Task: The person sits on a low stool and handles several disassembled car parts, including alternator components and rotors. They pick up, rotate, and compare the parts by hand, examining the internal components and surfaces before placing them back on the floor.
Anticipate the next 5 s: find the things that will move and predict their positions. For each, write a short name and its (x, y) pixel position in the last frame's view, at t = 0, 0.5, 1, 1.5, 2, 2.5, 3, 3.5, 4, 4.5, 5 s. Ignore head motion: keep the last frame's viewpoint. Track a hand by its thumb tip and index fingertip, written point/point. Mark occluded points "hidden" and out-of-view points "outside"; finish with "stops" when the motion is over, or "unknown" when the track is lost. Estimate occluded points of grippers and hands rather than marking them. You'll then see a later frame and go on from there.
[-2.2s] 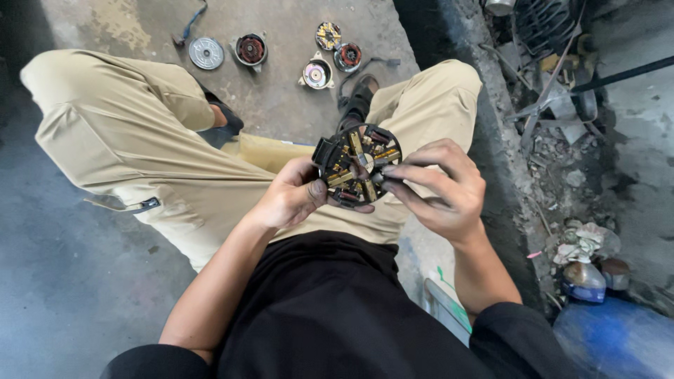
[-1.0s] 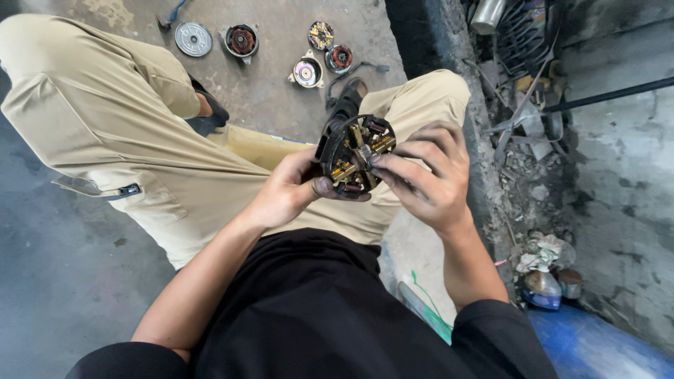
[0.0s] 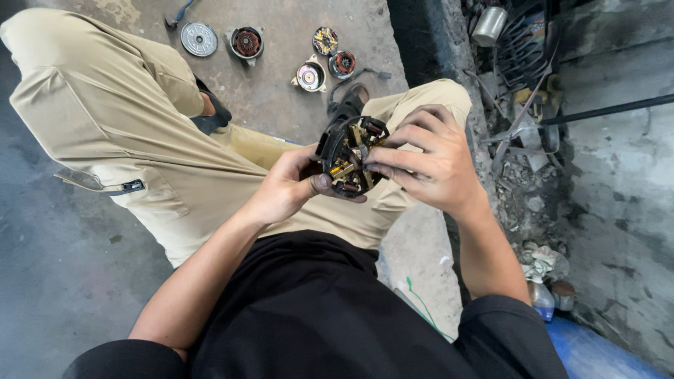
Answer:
round black brush holder plate with brass guides: (354, 157) (352, 157) (350, 152) (348, 156) (349, 155) (345, 154) (337, 145) (328, 140) (324, 138) (297, 132) (294, 122)
left hand: (333, 179)/(352, 161) (335, 183)/(352, 159) (333, 175)/(348, 151) (333, 185)/(349, 150) (333, 184)/(351, 147) (325, 173)/(346, 155) (308, 174)/(328, 156) (292, 169)/(305, 148) (277, 154)/(306, 136) (240, 116)/(275, 109) (250, 106)/(277, 109)
right hand: (376, 170)/(371, 152) (382, 172)/(370, 158) (373, 182)/(364, 152) (381, 170)/(368, 156) (378, 166)/(367, 152) (374, 177)/(362, 159) (372, 177)/(360, 155) (346, 197)/(359, 137) (332, 181)/(345, 148) (301, 176)/(315, 153) (313, 139)/(334, 89)

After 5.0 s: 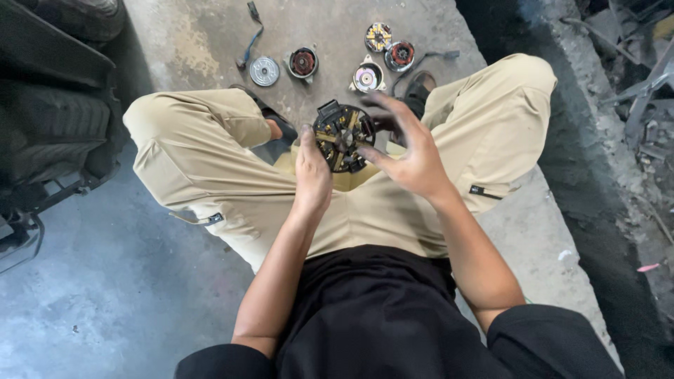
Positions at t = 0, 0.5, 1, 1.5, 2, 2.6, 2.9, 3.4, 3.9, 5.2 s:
round black brush holder plate with brass guides: (344, 138) (345, 148) (350, 153) (355, 157) (386, 153) (369, 158) (366, 155) (368, 150) (363, 147) (324, 95)
left hand: (305, 131)/(332, 126) (309, 144)/(325, 137) (315, 143)/(339, 145) (327, 145)/(349, 155) (383, 151)/(391, 154) (371, 153)/(377, 157) (353, 146)/(369, 149) (353, 138)/(371, 144) (346, 140)/(364, 139) (316, 96)/(321, 98)
right hand: (362, 154)/(373, 100) (351, 162)/(362, 116) (355, 160)/(361, 111) (364, 161)/(363, 129) (396, 154)/(403, 137) (382, 155)/(388, 141) (376, 159)/(379, 138) (384, 155)/(383, 131) (391, 154)/(392, 126) (339, 83)/(339, 73)

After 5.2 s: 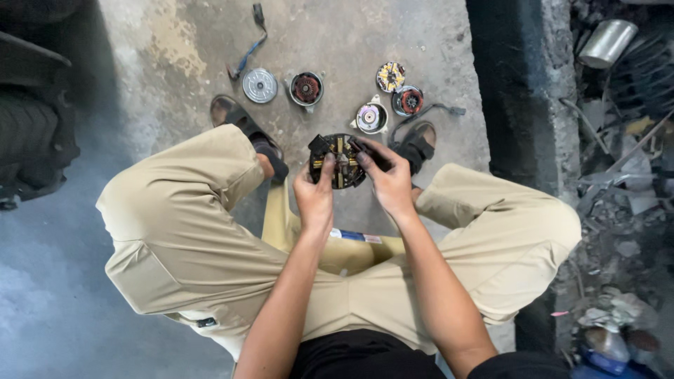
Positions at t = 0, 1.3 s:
round black brush holder plate with brass guides: (339, 161) (333, 129)
left hand: (330, 160)/(333, 159) (321, 94)/(294, 62)
right hand: (359, 157)/(359, 141) (340, 108)/(342, 103)

